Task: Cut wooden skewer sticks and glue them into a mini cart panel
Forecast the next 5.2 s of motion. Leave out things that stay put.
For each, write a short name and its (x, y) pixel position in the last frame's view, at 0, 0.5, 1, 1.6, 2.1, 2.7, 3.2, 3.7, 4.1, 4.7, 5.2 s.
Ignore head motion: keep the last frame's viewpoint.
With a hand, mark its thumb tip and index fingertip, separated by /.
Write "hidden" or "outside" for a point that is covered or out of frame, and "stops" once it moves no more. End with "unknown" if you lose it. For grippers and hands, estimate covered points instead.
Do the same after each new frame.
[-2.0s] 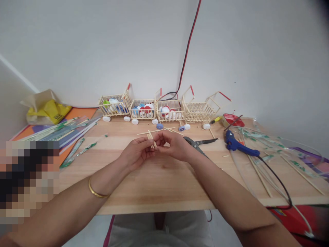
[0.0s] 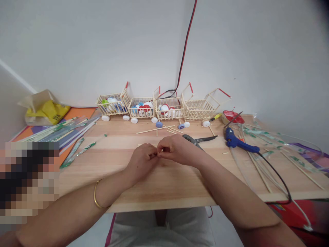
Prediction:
left hand: (159, 156)/(160, 158) (162, 154)/(166, 158) (163, 154)/(165, 158) (161, 157)/(159, 161) (159, 158)/(157, 162) (159, 159)/(159, 160) (159, 159)/(160, 159) (158, 159)/(159, 160) (158, 159)/(158, 160) (162, 151)/(169, 151) (165, 155)/(167, 158)
right hand: (161, 154)/(160, 155) (161, 150)/(161, 150) (159, 150)/(160, 150) (161, 155)/(159, 157) (161, 156)/(159, 158) (161, 158)/(159, 159) (161, 158)/(159, 159) (159, 159)/(159, 160) (158, 159)/(157, 159) (163, 148)/(163, 149) (157, 151)/(158, 150)

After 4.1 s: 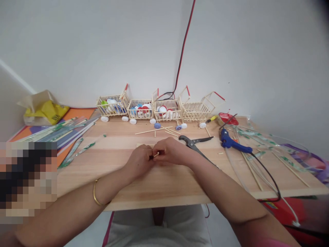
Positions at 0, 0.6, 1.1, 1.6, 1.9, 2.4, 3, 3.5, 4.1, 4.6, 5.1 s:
bundle of short wooden sticks: (156, 155) (161, 149) (158, 150) (153, 142) (154, 141) (157, 144) (156, 145) (155, 144) (151, 141) (156, 143) (154, 145)
left hand: (156, 158)/(156, 160) (160, 150)/(166, 151) (162, 155)/(164, 157) (157, 147)/(159, 148) (158, 146)/(162, 147) (160, 150)/(164, 149) (159, 150)/(163, 149) (159, 148)/(162, 149) (156, 144)/(160, 144) (160, 147)/(164, 149) (159, 149)/(161, 137)
right hand: (156, 158)/(155, 159) (160, 148)/(161, 148) (155, 151)/(156, 149) (154, 151)/(153, 139) (154, 150)/(152, 137) (154, 144)/(156, 146) (153, 145)/(154, 148) (151, 151)/(151, 143) (152, 155)/(150, 138) (153, 147)/(155, 145) (154, 146)/(154, 147)

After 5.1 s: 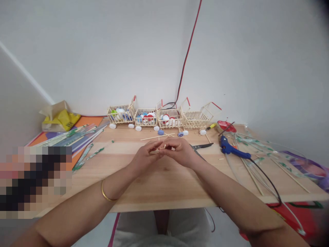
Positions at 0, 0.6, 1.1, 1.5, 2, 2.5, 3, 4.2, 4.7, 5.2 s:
bundle of short wooden sticks: (160, 150) (162, 156) (162, 159) (162, 158) (166, 154) (168, 150) (168, 150) (167, 154) (165, 152) (161, 147)
left hand: (164, 153)/(165, 143) (163, 162)/(166, 152) (163, 163)/(167, 160) (161, 163)/(164, 162) (168, 164)/(169, 152) (169, 158)/(171, 157) (170, 158)/(172, 157) (169, 160)/(171, 161) (169, 155)/(169, 158) (164, 151)/(164, 153)
right hand: (160, 151)/(160, 151) (161, 161)/(161, 160) (162, 162)/(160, 163) (161, 163)/(160, 163) (163, 159)/(164, 160) (164, 154)/(166, 156) (165, 153)/(166, 156) (165, 154)/(167, 158) (164, 154)/(163, 150) (206, 170)/(200, 143)

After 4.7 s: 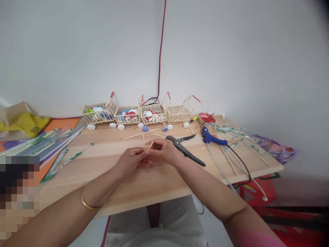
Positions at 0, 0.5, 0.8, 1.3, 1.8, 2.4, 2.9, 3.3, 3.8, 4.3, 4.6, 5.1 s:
bundle of short wooden sticks: (148, 149) (144, 145) (143, 144) (144, 146) (145, 147) (147, 148) (148, 149) (147, 149) (146, 148) (143, 147) stops
black cutting pliers: (177, 143) (177, 143) (177, 145) (156, 149) (155, 152) (156, 152) (157, 152) (156, 150) (155, 147) (153, 147) stops
left hand: (151, 152)/(152, 155) (147, 148)/(148, 150) (145, 147)/(147, 151) (141, 149)/(147, 148) (140, 151)/(147, 148) (143, 153)/(148, 154) (145, 153)/(150, 154) (148, 153)/(148, 160) (147, 149)/(148, 157) (147, 149)/(147, 157) (147, 149)/(147, 157) (149, 149)/(148, 154)
right hand: (146, 152)/(146, 147) (189, 161)/(183, 137) (190, 157)/(185, 146) (165, 171)/(161, 150) (167, 172)/(160, 153) (169, 169)/(161, 154) (169, 167)/(166, 160) (167, 166)/(166, 162) (165, 157)/(168, 154) (161, 156)/(167, 154) stops

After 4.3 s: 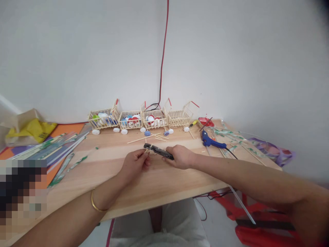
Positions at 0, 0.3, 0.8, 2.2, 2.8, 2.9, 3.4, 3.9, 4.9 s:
bundle of short wooden sticks: (147, 150) (149, 151) (147, 149) (146, 149) (139, 145) (138, 145) (138, 145) (141, 145) (143, 147)
black cutting pliers: (156, 150) (157, 149) (155, 148) (180, 149) stops
left hand: (150, 152)/(150, 160) (151, 152)/(150, 160) (152, 151)/(151, 157) (149, 152)/(150, 152) (143, 147)/(143, 148) (142, 146)/(142, 147) (141, 146)/(142, 146) (145, 147)/(145, 148) (146, 148)/(147, 149)
right hand: (164, 159)/(169, 157) (165, 159)/(169, 156) (164, 159)/(168, 158) (184, 161)/(184, 145) (178, 139)/(175, 136) (167, 136)/(164, 137) (148, 140)/(152, 141) (172, 135)/(172, 138) (148, 150)/(148, 150)

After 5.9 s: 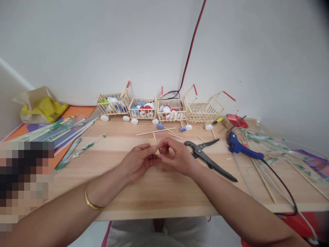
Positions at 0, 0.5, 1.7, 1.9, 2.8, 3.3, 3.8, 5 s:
bundle of short wooden sticks: (154, 145) (154, 145) (161, 153) (158, 157) (163, 151) (159, 149) (159, 152) (165, 156)
left hand: (158, 147)/(161, 148) (159, 149)/(160, 149) (161, 159)/(164, 160) (159, 161)/(159, 166) (167, 158)/(169, 160) (165, 155)/(167, 157) (164, 156)/(167, 156) (167, 161)/(173, 162)
right hand: (162, 155)/(159, 150) (162, 155)/(159, 150) (158, 159)/(159, 156) (156, 161)/(157, 160) (161, 152)/(163, 154) (159, 162)/(159, 142) (157, 163)/(152, 145) (161, 154)/(163, 155)

